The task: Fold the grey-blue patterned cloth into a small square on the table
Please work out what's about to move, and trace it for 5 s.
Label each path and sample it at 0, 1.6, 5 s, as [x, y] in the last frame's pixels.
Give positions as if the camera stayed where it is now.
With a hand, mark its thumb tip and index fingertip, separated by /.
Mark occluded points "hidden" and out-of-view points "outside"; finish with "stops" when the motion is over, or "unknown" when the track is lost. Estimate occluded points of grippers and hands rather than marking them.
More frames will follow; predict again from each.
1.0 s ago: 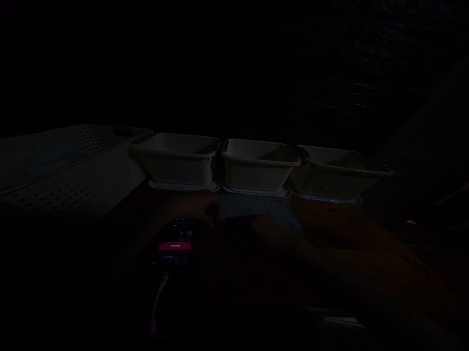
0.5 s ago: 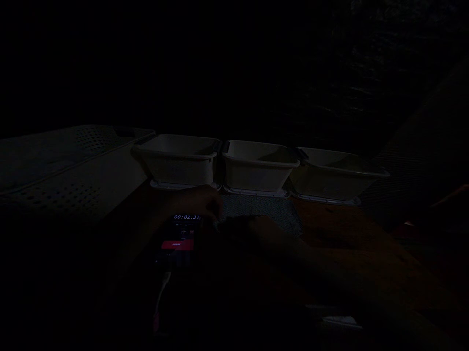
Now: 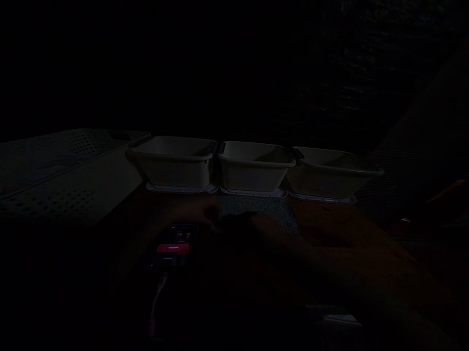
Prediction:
grey-blue patterned cloth: [255, 213] [245, 216] [250, 213]
left hand: [211, 227]/[218, 221] [223, 222]/[228, 220] [239, 214]/[241, 200]

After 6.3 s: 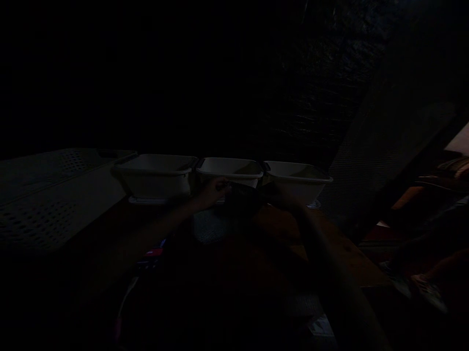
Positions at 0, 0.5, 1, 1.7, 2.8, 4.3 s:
grey-blue patterned cloth: [224, 213] [228, 214] [218, 224] [217, 220] [216, 221] [222, 232]
left hand: [231, 187]/[230, 186] [232, 185]/[231, 183] [208, 197]/[214, 195] [195, 222]/[202, 221] [193, 224]/[200, 224] [217, 245]/[221, 220]
right hand: [257, 197]/[262, 201] [257, 190]/[259, 185] [231, 220]/[233, 216] unknown

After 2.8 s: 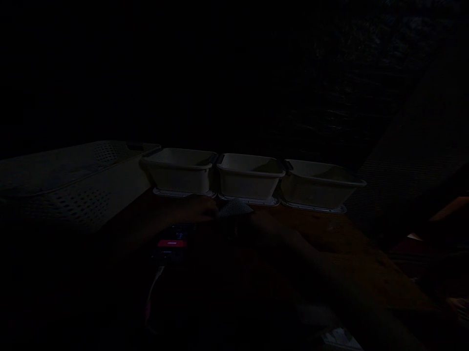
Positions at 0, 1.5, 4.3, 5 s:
grey-blue patterned cloth: [234, 217] [239, 229] [241, 208] [240, 216]
left hand: [211, 219]/[218, 219] [235, 242]/[238, 217] [230, 188]/[230, 187] [228, 194]/[226, 191]
right hand: [243, 235]/[241, 235] [259, 213]/[255, 207] [258, 193]/[257, 192] [256, 196]/[258, 195]

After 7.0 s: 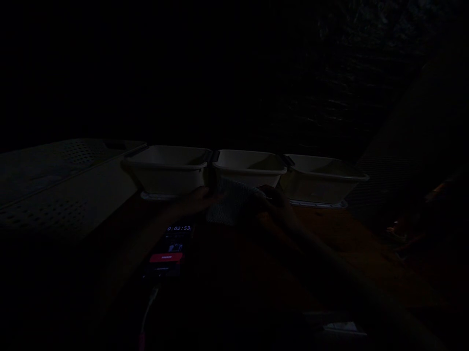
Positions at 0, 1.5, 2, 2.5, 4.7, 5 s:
grey-blue patterned cloth: [233, 202] [234, 226] [231, 232] [229, 229] [225, 235] [227, 237]
right hand: [256, 194]/[254, 197] [250, 210]/[250, 207] [230, 239]/[224, 215] [230, 240]/[228, 214] unknown

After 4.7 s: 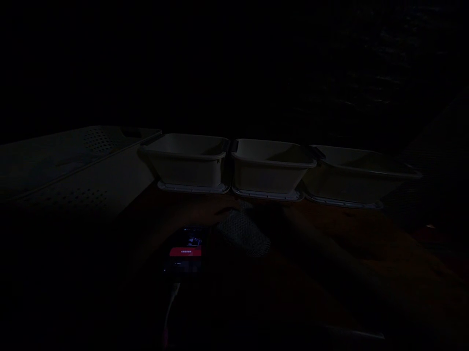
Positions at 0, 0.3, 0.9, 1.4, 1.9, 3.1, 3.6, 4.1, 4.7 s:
grey-blue patterned cloth: [243, 230] [245, 232] [244, 231] [250, 231] [250, 232] [255, 233] [256, 236] [257, 234] [259, 228]
left hand: [230, 213]/[243, 210] [236, 219]/[247, 212] [234, 221]/[240, 210] [233, 222]/[241, 211] [235, 225]/[241, 212] [234, 230]/[241, 213] [233, 231]/[241, 213] [236, 210]/[245, 206] [236, 202]/[238, 202]

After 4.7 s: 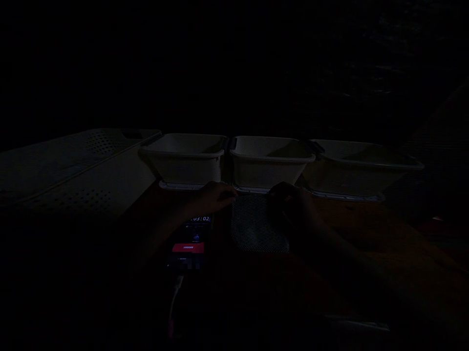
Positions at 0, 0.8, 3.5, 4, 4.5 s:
grey-blue patterned cloth: [259, 223] [254, 224] [251, 220] [249, 220] [247, 221]
left hand: [236, 199]/[238, 199] [244, 199]/[248, 199] [234, 196]/[237, 193] [233, 198]/[235, 196] [230, 200]/[234, 199]
right hand: [273, 200]/[270, 198] [259, 203]/[253, 200] unknown

